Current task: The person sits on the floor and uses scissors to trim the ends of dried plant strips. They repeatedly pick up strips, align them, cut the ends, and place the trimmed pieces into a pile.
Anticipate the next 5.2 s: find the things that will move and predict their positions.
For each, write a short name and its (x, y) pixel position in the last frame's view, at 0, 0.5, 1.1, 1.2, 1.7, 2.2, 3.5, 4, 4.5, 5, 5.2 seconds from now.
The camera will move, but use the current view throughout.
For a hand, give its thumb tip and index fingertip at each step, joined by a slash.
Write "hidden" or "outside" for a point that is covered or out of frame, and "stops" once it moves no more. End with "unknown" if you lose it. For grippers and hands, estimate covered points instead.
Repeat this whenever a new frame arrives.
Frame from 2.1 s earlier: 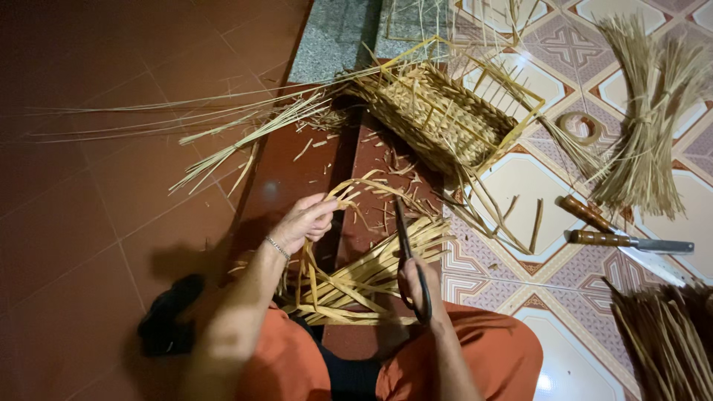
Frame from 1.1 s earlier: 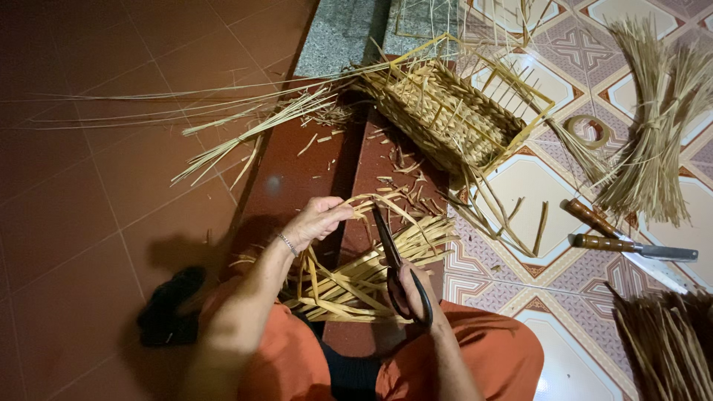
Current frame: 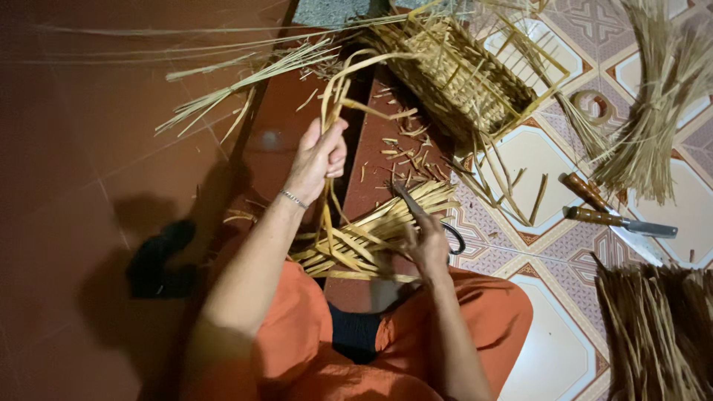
black-handled scissors: (424, 219) (430, 222) (430, 222) (430, 222) (430, 222) (430, 222) (430, 222) (428, 210) (475, 199) (478, 206) (454, 227)
bunch of dried plant strips: (330, 150) (353, 152) (487, 214) (491, 222) (471, 232) outside (675, 355) hidden hidden hidden hidden
bunch of dried plant strips: hidden hidden hidden hidden hidden hidden hidden hidden (366, 213) (362, 178) (355, 166)
left hand: (339, 124)/(345, 128) (358, 126)/(365, 108) (419, 238)/(418, 235) (421, 237)/(417, 237) (429, 241)/(410, 240) (412, 211)/(410, 185) (384, 215)/(379, 206) (370, 231)/(365, 211) (359, 217)/(357, 212) (363, 183)/(358, 181) (357, 169)/(352, 168)
right hand: (403, 230)/(415, 213) (351, 207)/(356, 207) (574, 207)/(563, 204) (574, 221)/(564, 219) (493, 225)/(476, 221) outside (609, 284)/(597, 295) (439, 234)/(446, 215) (467, 217)/(484, 215) (475, 223)/(486, 218) (458, 243)/(463, 230)

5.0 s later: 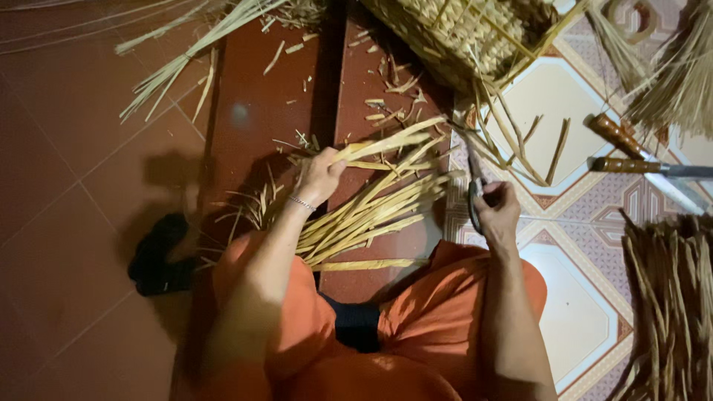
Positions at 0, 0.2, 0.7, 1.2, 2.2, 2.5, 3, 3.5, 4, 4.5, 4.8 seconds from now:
black-handled scissors: (476, 180) (446, 209) (412, 212) (425, 231) (425, 231) (425, 231) (413, 211) (417, 205) (442, 178) (432, 180) (434, 180)
bunch of dried plant strips: (343, 157) (332, 145) (346, 146) (387, 199) (379, 194) (378, 192) (350, 162) (341, 150) (348, 159) (359, 176) (362, 177)
left hand: (344, 163)/(340, 160) (335, 148)/(330, 148) (351, 159)/(347, 144) (385, 226)/(378, 203) (393, 199)/(396, 192) (395, 198)/(395, 191) (369, 157)/(368, 153) (355, 142)/(357, 138) (362, 152)/(362, 148) (378, 175)/(375, 171) (381, 177)/(376, 174)
right hand: (475, 198)/(487, 192) (453, 223)/(458, 209) (422, 224)/(429, 203) (423, 177)/(417, 182) (413, 181)/(411, 175) (407, 184)/(415, 184) (423, 223)/(433, 205) (441, 228)/(447, 206) (457, 187)/(427, 192) (443, 192)/(420, 161) (444, 188)/(419, 173)

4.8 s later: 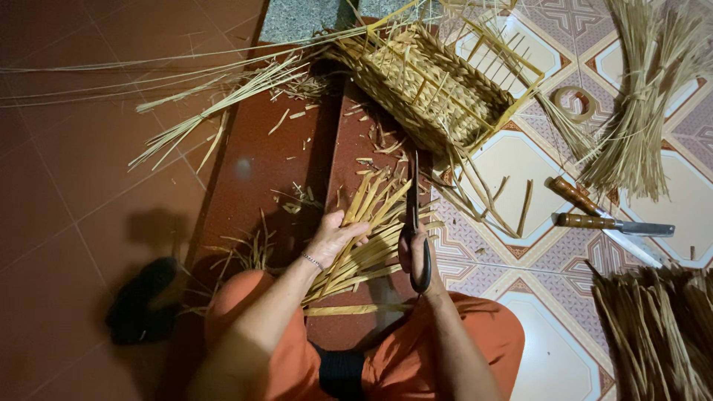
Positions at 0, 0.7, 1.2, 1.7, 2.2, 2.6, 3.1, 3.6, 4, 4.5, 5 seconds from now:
black-handled scissors: (414, 226) (428, 226) (397, 237) (401, 237) (400, 233) (399, 232) (398, 234) (407, 232) (392, 239) (397, 234) (405, 233)
bunch of dried plant strips: (349, 225) (347, 220) (345, 220) (342, 220) (346, 221) (343, 220) (334, 219) (336, 219) (342, 221) stops
left hand: (367, 225)/(362, 223) (364, 221)/(361, 212) (364, 218)/(358, 211) (364, 221)/(356, 214) (366, 218)/(359, 211) (364, 214)/(361, 215) (358, 213)/(355, 213) (361, 214)/(356, 214) (355, 207)/(354, 197) (364, 216)/(363, 214) (361, 212)/(357, 209)
right hand: (424, 233)/(401, 220) (435, 234)/(410, 220) (410, 243)/(381, 229) (405, 240)/(399, 220) (403, 236)/(391, 244) (404, 235)/(388, 241) (405, 237)/(388, 224) (416, 232)/(393, 237) (402, 239)/(381, 235) (399, 237)/(393, 223) (414, 234)/(389, 234)

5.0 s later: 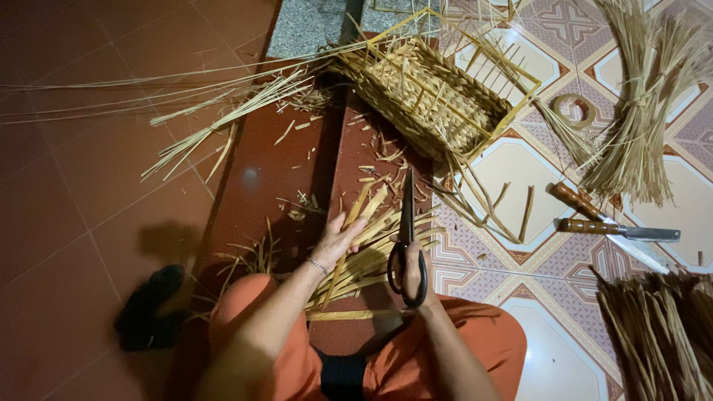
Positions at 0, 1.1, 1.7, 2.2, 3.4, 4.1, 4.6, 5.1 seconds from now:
black-handled scissors: (407, 239) (390, 243) (396, 244) (386, 261) stops
bunch of dried plant strips: (346, 231) (354, 234) (329, 213) (341, 224) (368, 238) (363, 211) (345, 206) (285, 208)
left hand: (364, 220)/(361, 217) (368, 224)/(367, 227) (348, 208)/(347, 206) (358, 224)/(357, 220) (378, 229)/(383, 241) (356, 211)/(371, 209) (257, 163)/(265, 163) (217, 153)/(227, 145)
right hand: (415, 241)/(391, 241) (396, 246)/(385, 257) (398, 258)/(408, 240) (392, 226)/(397, 211) (383, 229)/(380, 224) (430, 214)/(430, 205) (429, 232)/(431, 221) (399, 271)/(393, 270)

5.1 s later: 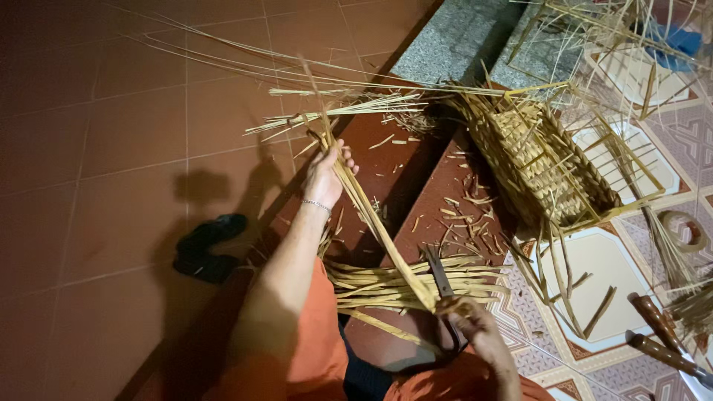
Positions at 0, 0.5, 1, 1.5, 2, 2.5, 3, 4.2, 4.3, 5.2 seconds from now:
black-handled scissors: (444, 292) (444, 292) (447, 293) (449, 294) (448, 292) (460, 294) (483, 283) (493, 279) (491, 280) (470, 279)
bunch of dried plant strips: (368, 214) (336, 216) (346, 234) (368, 243) (370, 249) (369, 243) (381, 246) (383, 254) (383, 254) (374, 250)
left hand: (331, 146)/(341, 143) (320, 135)/(332, 136) (388, 169)/(380, 157) (423, 190)/(422, 191) (426, 190)/(424, 192) (424, 192)/(421, 194) (434, 215)/(433, 215) (434, 246)/(434, 238) (435, 246)/(435, 239) (422, 234)/(429, 234)
right hand: (449, 315)/(442, 311) (403, 356)/(381, 337) (446, 314)/(461, 298) (446, 316)/(461, 299) (453, 318)/(471, 291) (455, 298)/(464, 289) (484, 291)/(468, 269) (479, 284)/(486, 268) (483, 284)/(479, 273) (488, 288)/(435, 266)

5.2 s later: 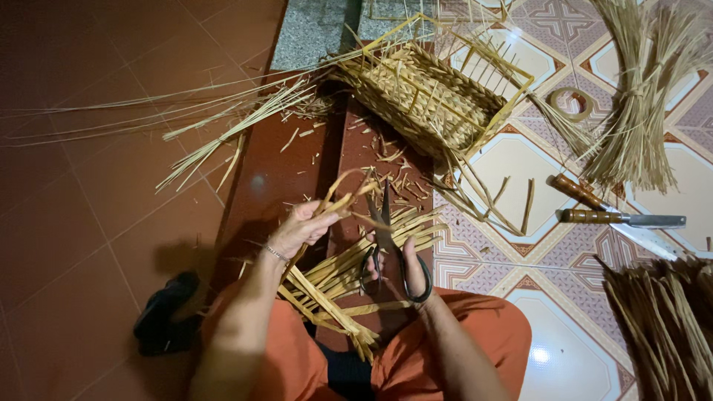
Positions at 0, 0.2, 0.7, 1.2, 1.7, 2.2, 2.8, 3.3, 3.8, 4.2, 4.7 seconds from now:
black-handled scissors: (385, 239) (388, 241) (403, 241) (399, 239) (401, 242) (402, 244) (400, 238) (398, 241) (394, 239) (396, 241) (386, 251)
bunch of dried plant strips: (297, 251) (294, 254) (284, 257) (281, 256) (278, 252) (280, 251) (292, 253) (292, 256) (297, 257) (297, 256) (299, 248)
left hand: (336, 216)/(344, 212) (336, 232)/(346, 225) (323, 240)/(327, 243) (316, 232)/(318, 234) (309, 227)/(308, 231) (311, 210)/(313, 214) (330, 206)/(330, 206) (334, 208)/(334, 211) (339, 216)/(335, 217) (340, 215)/(338, 217) (315, 194)/(335, 196)
right hand: (415, 237)/(366, 237) (420, 238)/(368, 236) (415, 245)/(390, 234) (425, 248)/(385, 228) (420, 245)/(389, 252) (395, 251)/(408, 243) (392, 249)/(402, 233) (390, 259)/(401, 231) (387, 262)/(401, 229) (392, 254)/(397, 237) (392, 268)/(399, 249)

